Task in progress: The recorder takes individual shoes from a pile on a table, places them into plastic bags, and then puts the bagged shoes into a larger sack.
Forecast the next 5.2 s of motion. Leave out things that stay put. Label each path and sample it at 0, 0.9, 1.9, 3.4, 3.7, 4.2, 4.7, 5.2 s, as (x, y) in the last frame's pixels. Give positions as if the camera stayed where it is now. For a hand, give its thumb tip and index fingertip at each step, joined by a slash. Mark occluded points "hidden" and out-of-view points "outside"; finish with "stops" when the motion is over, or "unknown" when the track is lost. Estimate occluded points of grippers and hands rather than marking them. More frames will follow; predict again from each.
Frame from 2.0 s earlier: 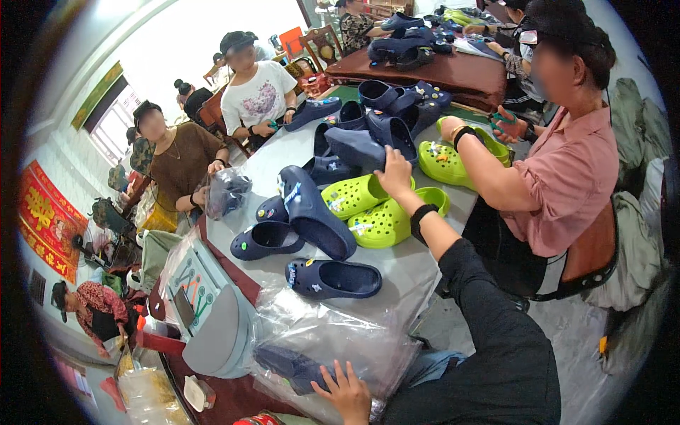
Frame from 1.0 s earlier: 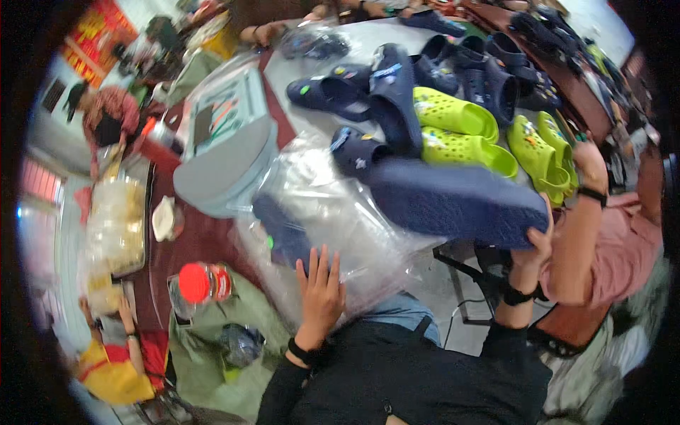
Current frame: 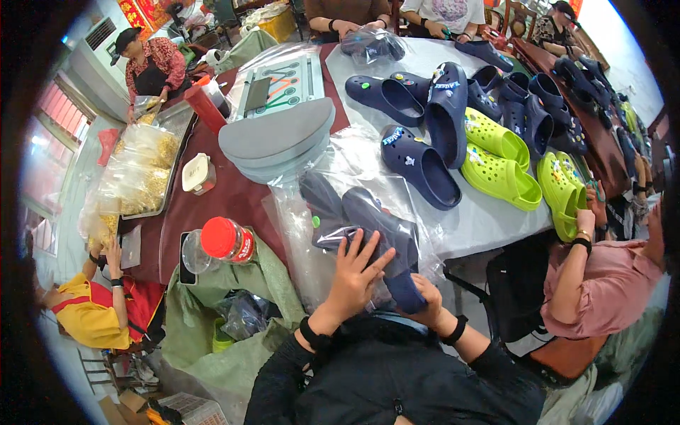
navy clog with colorful charms: (385, 242) (365, 205) (355, 200) hidden hidden hidden hidden hidden
navy clog with green sticker: (325, 209) (321, 222) (325, 222) hidden hidden hidden hidden hidden
clear plastic bag: (356, 218) (340, 213) (335, 217) hidden hidden hidden hidden hidden
left hand: (380, 272)/(393, 251) (389, 274)/(399, 250) (401, 283)/(413, 261) (307, 342)/(305, 334) outside outside outside (272, 423)/outside
right hand: (394, 311)/(398, 287) (399, 280)/(402, 248) (382, 246)/(391, 215) (278, 290)/(270, 277) (353, 244)/(345, 230) (401, 220)/(396, 210) (422, 194)/(419, 186) (438, 182)/(443, 169)

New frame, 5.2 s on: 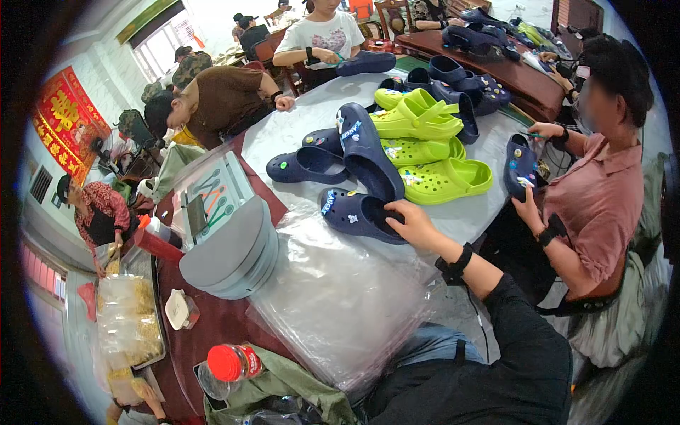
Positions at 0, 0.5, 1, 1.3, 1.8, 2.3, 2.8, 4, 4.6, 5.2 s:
navy clog with blue lettering and yellow charm: (364, 216) (363, 217) (368, 217) (377, 237) (389, 299) (349, 212) (325, 203) (330, 200) (344, 196) (434, 328)
navy clog with blue lettering and white charm: (370, 152) (370, 152) (370, 152) (370, 152) (370, 152) (370, 152) (360, 146) (305, 212) stops
left hand: outside outside (363, 347)/(355, 328) (369, 339)/(356, 322) (377, 354)/(351, 325) (380, 352)/(363, 329) unknown
right hand: (388, 221)/(387, 207) (390, 218)/(394, 204) (403, 221)/(407, 217) (421, 245)/(416, 241) (434, 290)/(420, 282) (382, 219)/(379, 205) (359, 183)/(371, 157) (336, 201)/(341, 185) (371, 190)/(375, 180) (460, 276)/(444, 278)

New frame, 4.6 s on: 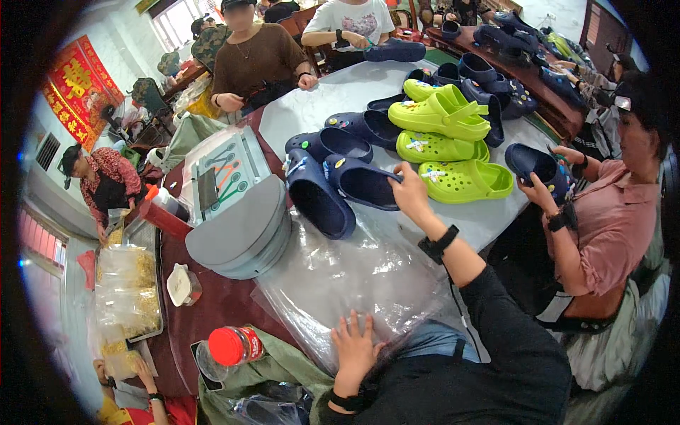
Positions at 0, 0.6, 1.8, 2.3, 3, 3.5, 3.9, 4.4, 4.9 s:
navy clog with blue lettering and yellow charm: (364, 183) (440, 335) (434, 318) (407, 326) (367, 329) (352, 310) (349, 304) (344, 306) (312, 336)
clear plastic bag: (348, 289) (344, 292) (342, 299) (344, 304) (367, 304) (361, 302) (357, 299) (358, 296) (342, 316)
left hand: (383, 344)/(369, 316) (357, 327)/(355, 316) (354, 318)/(354, 314) (380, 335)/(370, 311) (401, 341)/(397, 319) (405, 342)/(409, 319) (384, 342)/(357, 319) (368, 359)/(364, 360) (383, 365)/(378, 367)
right hand: (393, 179)/(397, 170) (475, 281)/(458, 280) (481, 300)/(469, 296) (453, 331)/(448, 308) (387, 339)/(399, 322) (372, 332)/(370, 306) (378, 319)/(390, 286) (362, 322)/(368, 291) (355, 325)/(333, 295)

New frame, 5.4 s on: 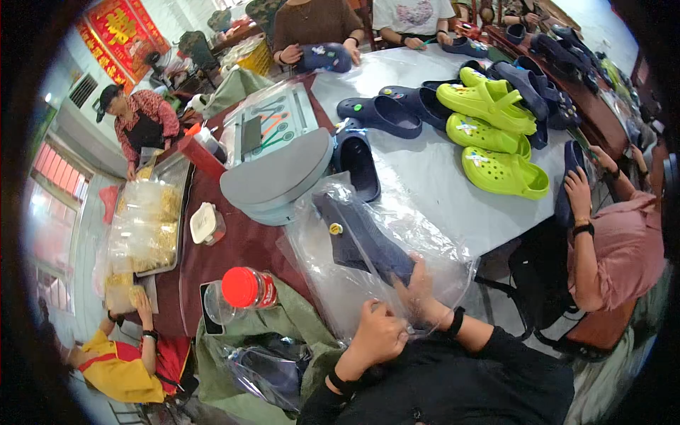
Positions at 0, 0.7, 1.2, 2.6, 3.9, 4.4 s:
navy clog with blue lettering and yellow charm: (361, 239) (331, 259) (331, 261) (335, 247) stops
clear plastic bag: (377, 255) (369, 252) (364, 252) (381, 253) stops
left hand: (403, 331)/(399, 329) (379, 326)/(374, 323) (379, 324)/(372, 319) (380, 316)/(376, 304) (378, 320)/(370, 310) (378, 319)/(371, 311)
right hand: (390, 282)/(406, 256) (387, 314)/(373, 281) (363, 255)/(348, 233) outside unknown

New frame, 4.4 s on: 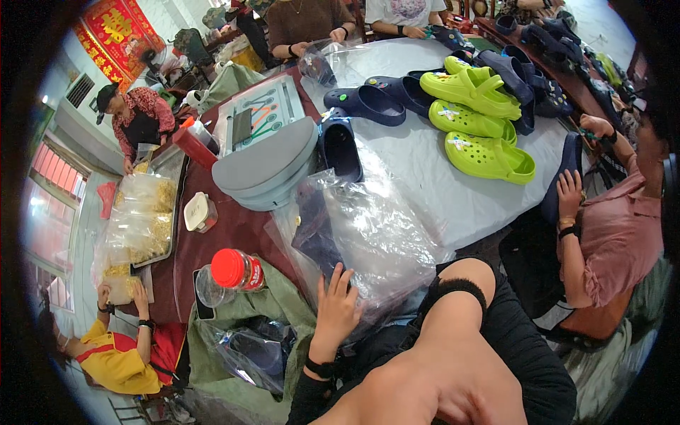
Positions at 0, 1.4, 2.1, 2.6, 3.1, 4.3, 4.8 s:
navy clog with green sticker: (364, 104) (364, 104) (381, 120) (437, 205) (431, 289) (379, 240) (374, 236)
left hand: (362, 302)/(354, 295) (357, 294)/(345, 274) (361, 287)/(352, 260) (360, 279)/(347, 252) (353, 271)/(346, 247) (363, 284)/(375, 264) (360, 276)/(324, 257)

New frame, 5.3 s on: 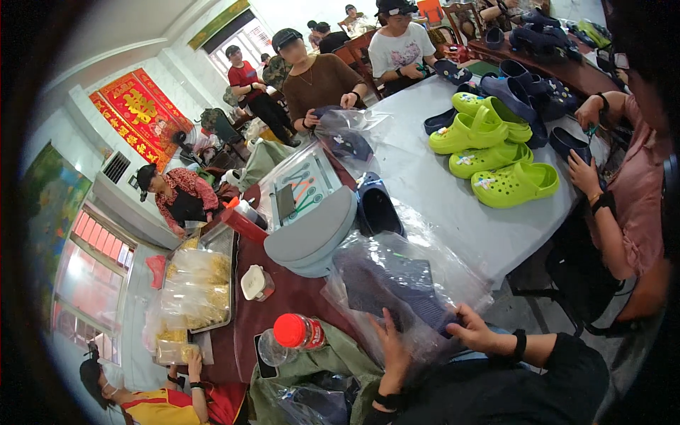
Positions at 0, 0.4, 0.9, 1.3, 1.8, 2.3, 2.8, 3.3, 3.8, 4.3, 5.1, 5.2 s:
navy clog with blue lettering and yellow charm: (364, 287) (361, 284) (393, 282) (398, 286) (394, 286) (392, 283) (389, 287) (387, 283) (375, 279) (373, 277) (378, 274) (382, 272)
navy clog with green sticker: (412, 295) (407, 292) (373, 293) (365, 292) (363, 293) (362, 295) (362, 296) (362, 294) (365, 294) (372, 297) (403, 246) (408, 244)
clear plastic bag: (402, 292) (398, 292) (402, 291) (400, 294) (398, 295) (396, 296) (393, 296) (392, 294) (388, 289) (392, 284) (417, 257) (421, 255)
left hand: (408, 336)/(382, 308) (388, 334)/(374, 328) (408, 342)/(403, 335) (395, 337)/(391, 328) (399, 336)/(391, 328) (400, 336)/(399, 335) (408, 338)/(404, 335) (407, 334)/(411, 334) (411, 336)/(419, 341) (423, 337)/(427, 328) (404, 371)/(391, 353) (383, 375)/(371, 362)
right hand: (447, 329)/(447, 322) (433, 324)/(429, 311) (412, 341)/(410, 324) (415, 336)/(412, 316) (411, 340)/(405, 325) (409, 332)/(407, 309) (419, 332)/(410, 310) (423, 328)/(413, 307) (420, 331)/(413, 302) (408, 331)/(397, 292) (455, 297)/(459, 272) (457, 293)/(462, 266)

